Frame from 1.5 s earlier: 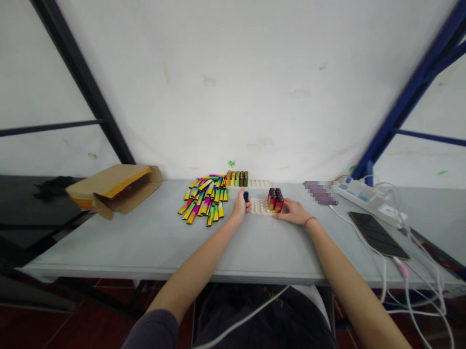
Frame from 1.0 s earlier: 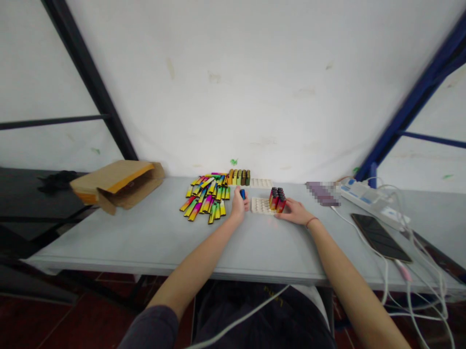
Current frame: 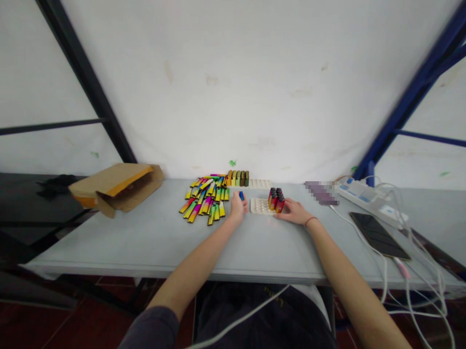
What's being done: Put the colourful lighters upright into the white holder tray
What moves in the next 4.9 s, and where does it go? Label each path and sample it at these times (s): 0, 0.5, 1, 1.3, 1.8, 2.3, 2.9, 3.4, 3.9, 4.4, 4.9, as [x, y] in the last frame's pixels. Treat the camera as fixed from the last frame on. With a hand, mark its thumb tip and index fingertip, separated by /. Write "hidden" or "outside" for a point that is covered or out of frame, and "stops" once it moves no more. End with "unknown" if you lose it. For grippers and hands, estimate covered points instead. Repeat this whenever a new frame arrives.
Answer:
blue and gold lighter: [242, 197] [267, 200] [273, 205] stops
gold lighter: [222, 209] [222, 209] [222, 209] [222, 209] hidden hidden [235, 204] [242, 197] [240, 196] stops
left hand: [239, 190]/[244, 197] [269, 201]/[271, 197] [275, 207]/[279, 200] [273, 205]/[276, 200] [226, 200]/[229, 199] [231, 207]/[229, 204] [238, 210]/[234, 207] [242, 188]/[247, 193] [236, 185]/[241, 199] [231, 188]/[236, 198] [236, 187]/[241, 194]

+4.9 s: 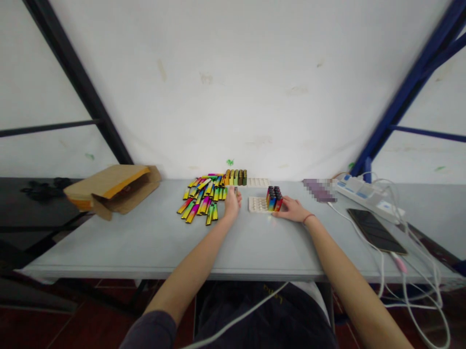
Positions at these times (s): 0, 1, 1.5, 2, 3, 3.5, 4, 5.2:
gold lighter: [236, 193] [263, 194] stops
green and gold lighter: [215, 211] [215, 211] [215, 211] [219, 207] [243, 190] [240, 196] [237, 196] [252, 187]
left hand: [234, 186]/[239, 193] [264, 192]/[266, 187] [216, 206]/[208, 208] [221, 208]/[213, 206] [247, 187]/[247, 190] [239, 186]/[242, 192] [235, 186]/[239, 199] [254, 186]/[253, 185]

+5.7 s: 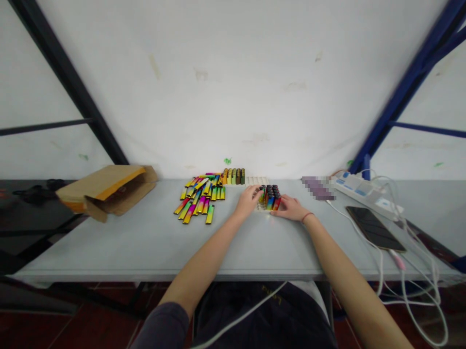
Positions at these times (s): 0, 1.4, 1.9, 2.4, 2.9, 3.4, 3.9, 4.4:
green and gold lighter: [210, 214] [235, 201] [234, 197] [233, 197] [231, 195] [232, 195] [231, 195] [256, 187]
left hand: [261, 192]/[263, 189] [234, 200]/[239, 198] [236, 184]/[236, 188] [228, 180]/[235, 192] [227, 184]/[233, 196] [228, 186]/[233, 196] [226, 189]/[232, 196] [259, 186]/[258, 184]

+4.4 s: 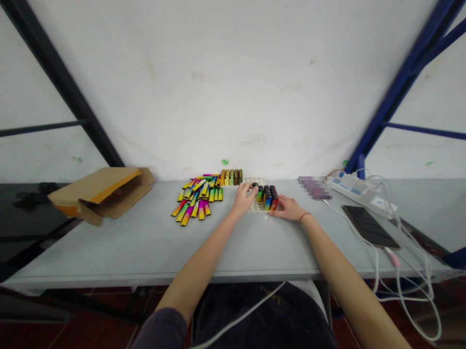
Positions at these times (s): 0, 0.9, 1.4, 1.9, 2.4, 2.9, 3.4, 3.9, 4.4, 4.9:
green and gold lighter: [254, 188] [259, 198] [260, 197] [260, 197] [260, 197] [260, 197] [260, 197] [260, 197] [260, 197] hidden
magenta and gold lighter: [201, 210] [201, 210] [211, 210] [220, 210] [229, 210] [238, 200] [231, 196] [230, 196] [239, 194] [258, 198]
left hand: [256, 187]/[256, 185] [261, 197]/[261, 190] [214, 206]/[209, 205] [215, 213]/[214, 211] [230, 212]/[231, 216] [239, 188]/[244, 195] [228, 188]/[232, 199] [226, 188]/[230, 199] [239, 183]/[239, 188] [258, 195]/[259, 192]

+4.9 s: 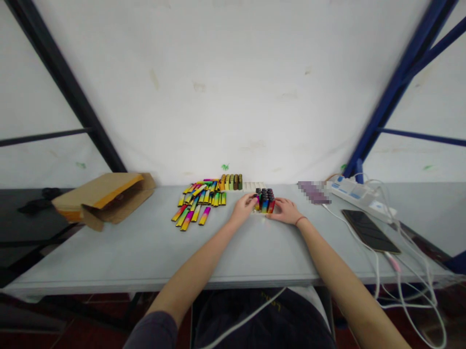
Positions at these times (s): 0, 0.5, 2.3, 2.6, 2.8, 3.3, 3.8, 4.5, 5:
magenta and gold lighter: [205, 216] hidden [233, 200] [233, 200] [234, 200] [245, 202] [256, 204] stops
left hand: [257, 200]/[258, 197] [228, 197]/[229, 197] [229, 192]/[234, 202] stops

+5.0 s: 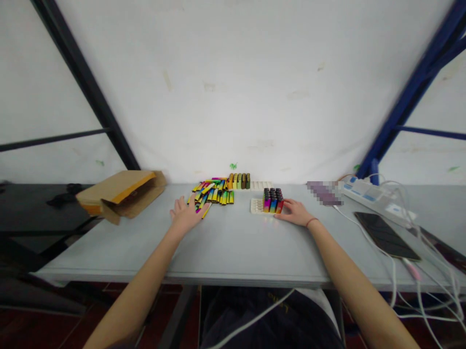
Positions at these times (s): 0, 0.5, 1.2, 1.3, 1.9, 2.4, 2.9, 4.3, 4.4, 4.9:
blue and gold lighter: hidden [202, 204] [225, 208] [227, 207] [229, 203] [232, 187] [242, 196] [239, 195] [247, 200] [257, 197]
silver and gold lighter: hidden [203, 216] [225, 219] stops
left hand: [207, 203]/[194, 194] [205, 218]/[205, 208] [227, 218]/[223, 210] [227, 217]/[223, 209] [230, 205]/[227, 205] [230, 184]/[234, 190] [240, 184]/[246, 195] [237, 187]/[242, 196] [246, 188]/[248, 193] [259, 198]/[260, 194]

